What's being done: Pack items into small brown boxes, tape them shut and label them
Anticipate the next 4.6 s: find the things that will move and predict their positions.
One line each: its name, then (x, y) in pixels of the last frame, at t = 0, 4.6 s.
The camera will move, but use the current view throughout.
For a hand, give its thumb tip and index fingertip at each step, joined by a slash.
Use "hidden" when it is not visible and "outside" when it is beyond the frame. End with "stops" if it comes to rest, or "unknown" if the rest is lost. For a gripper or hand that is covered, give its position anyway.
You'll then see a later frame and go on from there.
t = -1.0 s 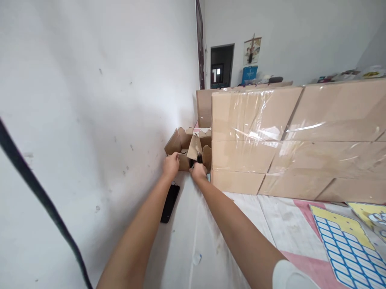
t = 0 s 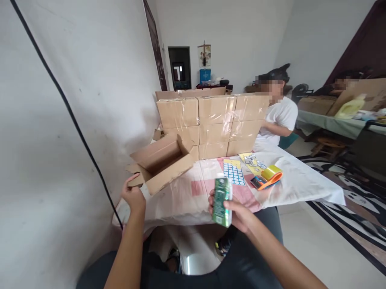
right hand: (221, 204)/(212, 193) (261, 174)/(276, 171)

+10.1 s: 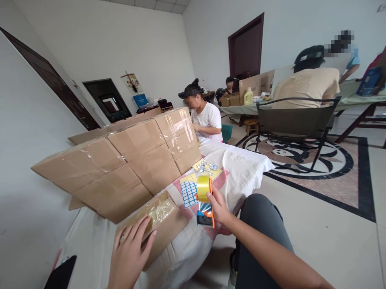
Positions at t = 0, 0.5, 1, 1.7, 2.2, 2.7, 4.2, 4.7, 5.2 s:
orange and blue tape dispenser with yellow roll: (205, 200) (204, 202) (212, 202) (217, 207) (216, 208) (212, 209) (224, 192) (216, 220) (224, 180)
strip of clear tape: hidden hidden hidden hidden hidden hidden (225, 229) (178, 230) (119, 233)
left hand: (154, 233)/(150, 219) (174, 225)/(174, 222) (199, 199)/(190, 190) (215, 194)/(205, 177) (212, 195)/(203, 179) (207, 198)/(199, 186) (227, 231)/(230, 243) (218, 250)/(222, 250) (120, 233)/(116, 228)
right hand: (207, 191)/(201, 188) (208, 192)/(199, 187) (219, 186)/(208, 193) (229, 188)/(212, 197) (223, 189)/(209, 197) (209, 208)/(206, 203) (228, 180)/(222, 181) (234, 185)/(232, 220) (230, 165)/(228, 172)

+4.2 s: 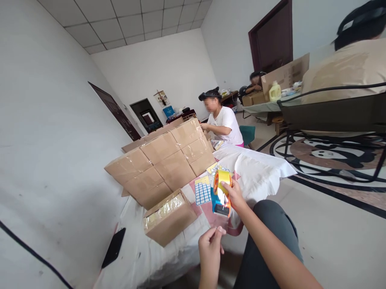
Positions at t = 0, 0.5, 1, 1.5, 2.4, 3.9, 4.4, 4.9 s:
small brown cardboard box: (169, 218) (169, 218) (169, 218) (169, 218) (169, 218) (163, 211) (165, 213) (166, 211)
orange and blue tape dispenser with yellow roll: (221, 193) (208, 212) (228, 182) (221, 184) (210, 187) stops
strip of clear tape: (220, 223) (181, 217) (145, 212) (145, 218) (137, 222) (146, 219) hidden hidden
left hand: (219, 224)/(224, 236) (209, 236)/(213, 238) (145, 212)/(143, 209) (150, 215)/(146, 210) (138, 222)/(140, 219) (146, 225)/(143, 214) (144, 225)/(148, 213) (148, 226)/(149, 215)
right hand: (220, 181)/(218, 182) (219, 185)/(215, 212) (229, 169)/(230, 176) unknown

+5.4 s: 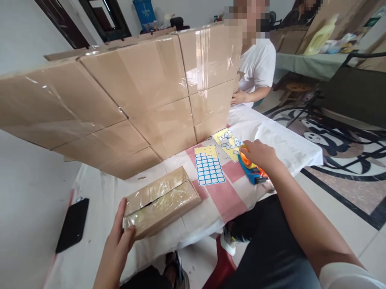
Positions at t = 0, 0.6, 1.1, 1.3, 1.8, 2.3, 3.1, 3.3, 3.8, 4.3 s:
sheet of blue-bordered labels: (209, 165) (209, 165) (209, 165) (209, 165) (209, 165) (209, 166) (226, 169) (238, 177) (242, 191) (245, 174)
left hand: (132, 221)/(123, 200) (131, 219)/(120, 202) (131, 220)/(119, 205) (131, 225)/(121, 212) (146, 227)/(148, 217) (148, 235)/(153, 231) (202, 219)/(211, 217) (224, 198)/(224, 186) (236, 189)/(227, 166) (233, 191)/(235, 167)
right hand: (240, 149)/(243, 146) (212, 162)/(219, 154) (203, 174)/(217, 153) (205, 173)/(218, 154) (205, 166)/(216, 151) (207, 155)/(208, 145) (226, 167)/(221, 159) (239, 176)/(230, 166) (240, 188)/(239, 189) (248, 179)/(242, 181)

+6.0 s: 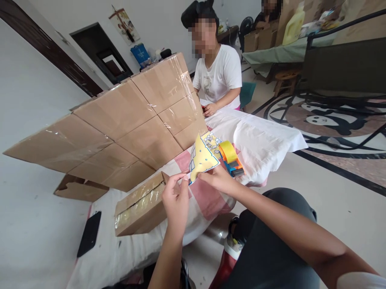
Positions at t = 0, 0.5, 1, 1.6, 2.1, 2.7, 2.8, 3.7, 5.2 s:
small brown cardboard box: (142, 206) (142, 206) (142, 206) (142, 206) (149, 204) (149, 203) (149, 203) (145, 208) (223, 124)
sheet of blue-bordered labels: (202, 159) (189, 169) (180, 170) (186, 168) stops
small white label sticker: (188, 178) (184, 197) (175, 207) (182, 193) (176, 187) (175, 186) (176, 188) hidden hidden
left hand: (186, 177)/(187, 176) (179, 199)/(180, 196) (171, 211)/(173, 207) (175, 204)/(171, 198) (157, 198)/(150, 186) stops
right hand: (195, 174)/(193, 170) (195, 161)/(192, 155) (181, 170)/(180, 173) (185, 192)/(185, 192) (178, 185)/(176, 187) (177, 185)/(174, 185) (178, 188)/(173, 188) (174, 208)/(168, 188) (240, 122)/(257, 101)

